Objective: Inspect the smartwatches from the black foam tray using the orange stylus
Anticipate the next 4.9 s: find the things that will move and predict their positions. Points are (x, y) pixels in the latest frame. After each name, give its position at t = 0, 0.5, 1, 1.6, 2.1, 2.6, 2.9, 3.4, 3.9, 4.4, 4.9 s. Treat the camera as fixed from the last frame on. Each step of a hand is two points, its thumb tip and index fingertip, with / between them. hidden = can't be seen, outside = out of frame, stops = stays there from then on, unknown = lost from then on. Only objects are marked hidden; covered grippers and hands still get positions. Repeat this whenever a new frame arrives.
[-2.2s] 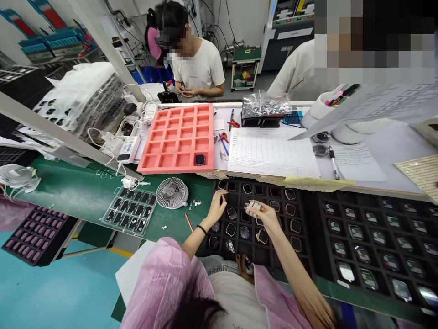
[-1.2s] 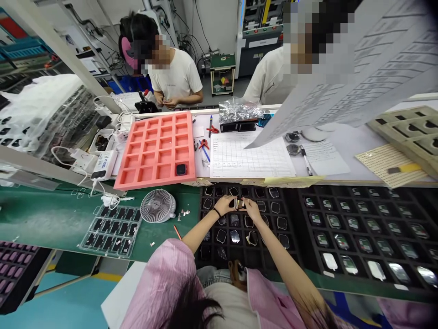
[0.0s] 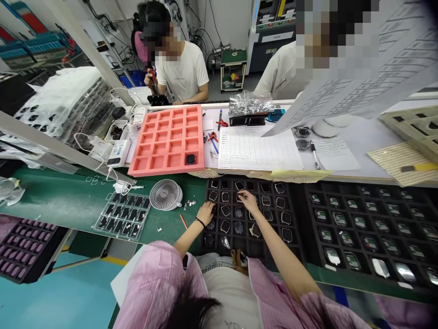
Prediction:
stack of smartwatches: (241, 196) (253, 216) (255, 230) (256, 229) (265, 223) (265, 221) (263, 217) (250, 219) (247, 219) (244, 221) (243, 214)
left hand: (210, 214)/(216, 206) (222, 214)/(225, 204) (234, 214)/(236, 206) (249, 215)/(252, 208) (256, 220)/(258, 211) (258, 220)/(257, 213) (258, 220)/(261, 212) (205, 203)/(205, 202) (197, 202)/(195, 200) (229, 225)/(229, 222) (224, 212)/(224, 212)
right hand: (237, 195)/(237, 193) (252, 214)/(248, 207) (258, 233)/(254, 226) (257, 233)/(254, 225) (264, 224)/(264, 217) (263, 220)/(264, 214) (259, 217)/(261, 211) (251, 213)/(242, 210) (248, 212)/(239, 210) (246, 211)/(235, 211) (246, 207)/(237, 208)

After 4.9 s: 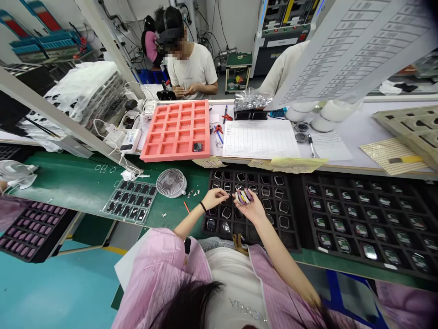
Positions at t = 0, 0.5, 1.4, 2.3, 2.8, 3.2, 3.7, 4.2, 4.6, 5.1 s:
stack of smartwatches: (244, 196) (255, 215) (254, 198) (242, 210) (240, 205) (241, 202) (242, 203) (241, 203) (239, 204) (235, 212)
left hand: (226, 196)/(226, 197) (209, 191)/(211, 189) (239, 192)/(235, 195) (236, 203)/(239, 208) (200, 190)/(198, 188) (202, 192)/(199, 190) (202, 192)/(200, 190) (232, 203)/(231, 204) (233, 207)/(233, 208) (231, 214)/(224, 204)
right hand: (246, 191)/(239, 191) (255, 208)/(250, 208) (259, 191)/(251, 187) (243, 204)/(237, 195) (244, 197)/(236, 194) (245, 195)/(237, 193) (245, 196)/(238, 194) (243, 194)/(235, 193) (239, 196)/(235, 197) (236, 203)/(229, 209)

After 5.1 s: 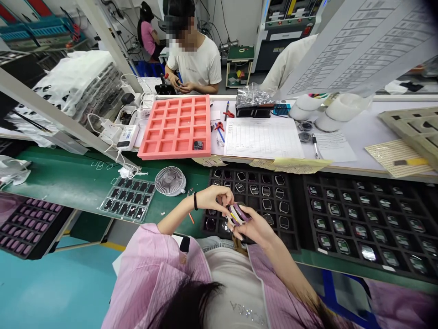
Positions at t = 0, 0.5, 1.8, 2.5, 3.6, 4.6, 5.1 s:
stack of smartwatches: (237, 215) (235, 220) (236, 212) (231, 220) (228, 228) (234, 213) (235, 206)
left hand: (233, 218)/(225, 206) (204, 198)/(202, 196) (232, 211)/(233, 211) (227, 220)/(221, 212) (227, 232)/(221, 220) (205, 189)/(204, 190) (228, 205)/(227, 206)
right hand: (237, 206)/(231, 212) (235, 213)/(224, 208) (236, 202)/(227, 209) (229, 212)/(222, 219) (225, 218)/(219, 228) (235, 203)/(225, 199) (236, 198)/(231, 194)

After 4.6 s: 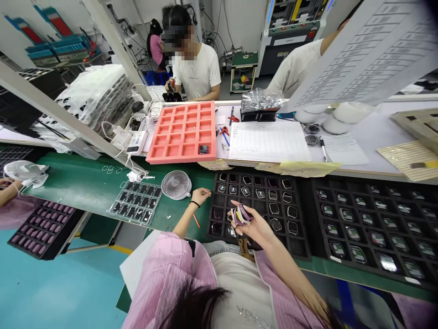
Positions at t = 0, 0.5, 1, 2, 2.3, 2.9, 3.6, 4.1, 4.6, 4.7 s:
stack of smartwatches: (240, 216) (242, 208) (243, 207) (243, 222) (242, 226) (248, 211) (248, 214) (248, 214) (255, 218) (256, 219)
left hand: (211, 192)/(210, 193) (235, 207)/(234, 208) (236, 207)/(235, 208) (244, 221)/(242, 210) (241, 224)/(241, 207) (247, 219)/(256, 204) (246, 222)/(259, 206) (253, 223)/(259, 206) (258, 228)/(267, 210) (260, 232)/(267, 211)
right hand: (242, 206)/(232, 201) (243, 200)/(237, 197) (243, 200)/(239, 197) (240, 211)/(233, 219) (239, 215)/(232, 223) (244, 209)/(246, 195) (252, 205)/(251, 194) (255, 211)/(250, 196) (253, 220)/(250, 213) (253, 221)/(250, 214)

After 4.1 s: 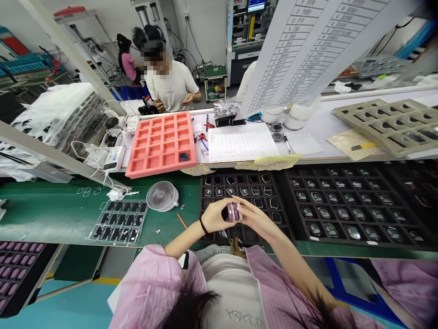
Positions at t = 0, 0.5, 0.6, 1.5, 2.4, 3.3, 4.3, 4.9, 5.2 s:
stack of smartwatches: (231, 213) (238, 216) (238, 217) (239, 209) (311, 283) outside outside outside outside
purple and gold smartwatches: hidden hidden hidden (211, 220) outside hidden hidden outside outside
left hand: (237, 221)/(240, 203) (241, 225)/(246, 206) (244, 228)/(247, 207) (210, 215)/(216, 205) outside unknown
right hand: (236, 209)/(231, 196) (235, 217)/(233, 212) (235, 219)/(233, 213) (237, 205)/(233, 204) (308, 286)/(299, 281) outside outside outside outside

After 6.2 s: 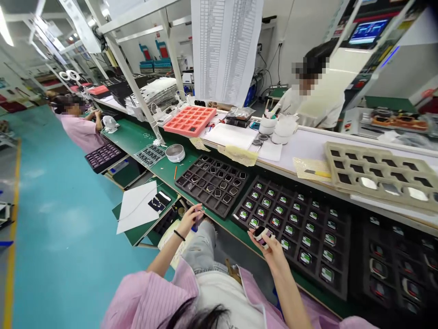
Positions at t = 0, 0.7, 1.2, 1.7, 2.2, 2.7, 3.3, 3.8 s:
stack of smartwatches: (263, 237) (215, 186) (196, 183) (215, 178) hidden hidden hidden hidden
purple and gold smartwatches: (196, 217) (195, 193) (194, 181) (200, 168) hidden hidden hidden hidden
left hand: (199, 212)/(201, 205) (196, 170)/(196, 166) (194, 188)/(202, 181) (201, 175)/(205, 167) (203, 175)/(210, 175) (207, 176)/(211, 173) (219, 184)/(223, 182) (227, 187)/(235, 185)
right hand: (261, 233)/(257, 229) (213, 184)/(215, 182) (195, 179)/(195, 181) (214, 174)/(214, 175) (205, 178)/(209, 173) (198, 182)/(202, 177) (212, 217)/(212, 212) (217, 221)/(217, 217)

